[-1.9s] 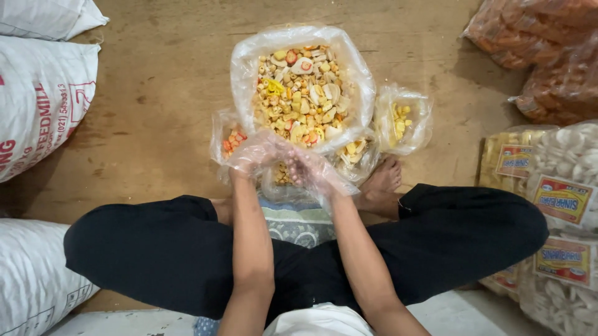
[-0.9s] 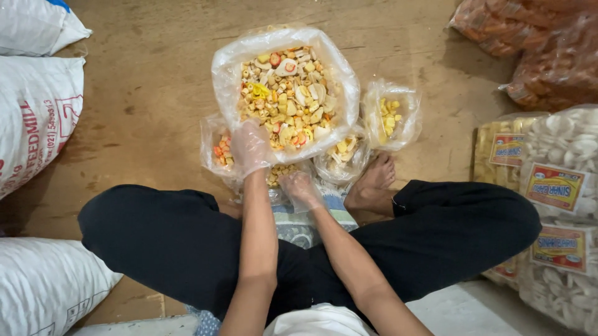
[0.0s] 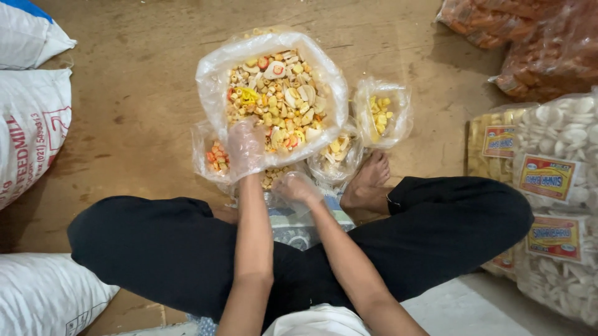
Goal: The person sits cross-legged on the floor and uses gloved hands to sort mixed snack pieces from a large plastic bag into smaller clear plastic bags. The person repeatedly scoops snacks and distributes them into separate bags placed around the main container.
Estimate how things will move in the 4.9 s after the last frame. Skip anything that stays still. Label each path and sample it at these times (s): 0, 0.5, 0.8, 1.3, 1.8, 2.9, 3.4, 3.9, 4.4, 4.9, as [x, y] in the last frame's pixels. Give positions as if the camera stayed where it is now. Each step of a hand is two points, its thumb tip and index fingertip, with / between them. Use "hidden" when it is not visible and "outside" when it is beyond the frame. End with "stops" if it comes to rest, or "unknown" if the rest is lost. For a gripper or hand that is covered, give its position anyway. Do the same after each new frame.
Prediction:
left hand: [265, 127]/[263, 122] [276, 151]/[276, 144] [268, 162]/[268, 160] [260, 130]/[258, 119] [275, 129]/[270, 120] [271, 165]/[271, 161] [275, 169]/[273, 159] [291, 123]/[294, 132] [295, 122]/[293, 119] [293, 129]/[294, 134]
right hand: [274, 189]/[279, 188] [284, 144]/[276, 167] [267, 152]/[270, 170] [270, 180]/[279, 190] [279, 185]/[281, 191] [270, 158]/[270, 172] [273, 178]/[271, 180] [278, 191]/[279, 188] [276, 196]/[280, 190] [283, 185]/[277, 179]

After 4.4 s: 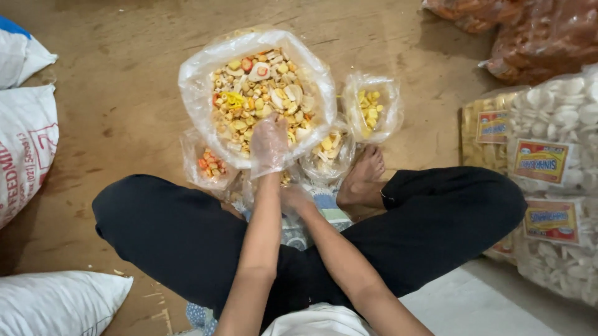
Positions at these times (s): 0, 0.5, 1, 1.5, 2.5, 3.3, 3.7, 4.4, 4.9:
left hand: [284, 120]/[282, 117] [283, 128]/[284, 132] [275, 151]/[280, 141] [278, 157]/[279, 151] [243, 142]/[248, 141] [250, 143]/[249, 141] [277, 153]/[280, 142] [258, 143]/[255, 147] [258, 149]/[256, 150]
right hand: [273, 195]/[277, 189] [277, 186]/[271, 179] [295, 133]/[269, 137] [278, 149]/[275, 163] [271, 177]/[275, 185] [278, 194]/[283, 191] [275, 144]/[264, 153] [262, 193]/[273, 198] [276, 194]/[277, 195]

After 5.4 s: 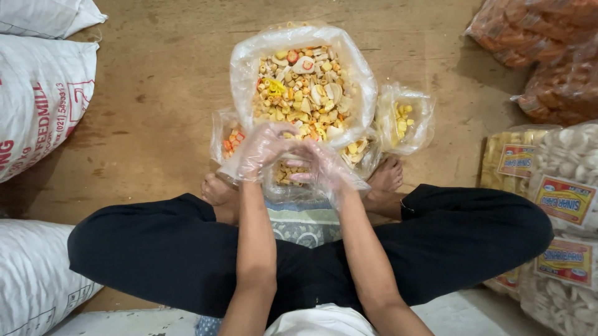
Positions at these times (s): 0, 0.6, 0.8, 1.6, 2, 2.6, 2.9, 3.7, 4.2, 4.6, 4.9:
left hand: [303, 142]/[302, 136] [275, 142]/[273, 146] [274, 139]/[273, 143] [276, 143]/[275, 145] [272, 147]/[271, 150] [302, 149]/[307, 143] [294, 148]/[298, 141] [284, 147]/[280, 149] [285, 145]/[279, 149] [279, 139]/[273, 139] [297, 142]/[295, 148]
right hand: [301, 142]/[286, 143] [285, 167]/[288, 177] [285, 179]/[286, 190] [287, 185]/[291, 185] [285, 178]/[283, 182] [307, 136]/[296, 145] [301, 145]/[298, 156] [300, 177]/[301, 178] [299, 178]/[300, 182] [294, 169]/[296, 187] [309, 139]/[296, 155]

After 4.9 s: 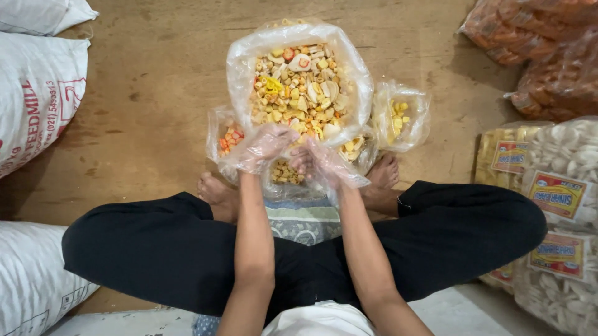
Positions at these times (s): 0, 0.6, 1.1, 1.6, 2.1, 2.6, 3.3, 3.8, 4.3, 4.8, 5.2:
left hand: [293, 140]/[292, 146] [281, 136]/[282, 134] [294, 145]/[289, 145] [286, 144]/[283, 145] [302, 131]/[303, 130] [259, 115]/[275, 104] [280, 139]/[283, 143] [287, 145]/[287, 145] [297, 136]/[299, 128] [309, 151]/[311, 137] [286, 151]/[280, 137]
right hand: [306, 138]/[292, 154] [288, 178]/[289, 187] [297, 179]/[301, 182] [293, 189]/[297, 190] [318, 131]/[305, 137] [302, 143]/[303, 159] [287, 194]/[291, 195] [287, 193]/[289, 193] [292, 159]/[289, 161] [302, 133]/[295, 137] [287, 150]/[288, 161]

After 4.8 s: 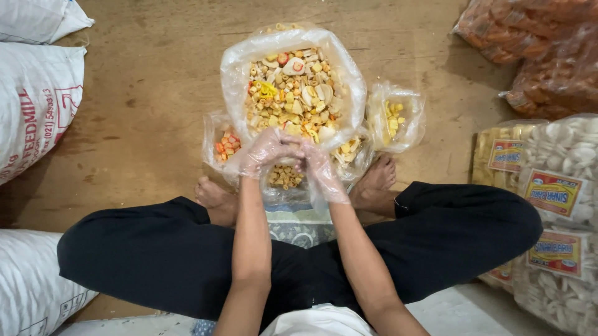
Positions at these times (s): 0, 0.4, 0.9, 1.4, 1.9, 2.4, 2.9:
pale yellow flat cracker: hidden hidden hidden [283, 129] [316, 141] [350, 146] [350, 146]
left hand: [306, 155]/[307, 141] [283, 155]/[277, 142] [295, 144]/[286, 149] [279, 140]/[282, 146] [305, 146]/[305, 151] [297, 140]/[297, 128] [293, 143]/[293, 138]
right hand: [298, 137]/[291, 142] [283, 155]/[285, 166] [281, 192]/[283, 195] [287, 194]/[291, 194] [324, 141]/[321, 144] [363, 154]/[348, 153] [334, 138]/[320, 146]

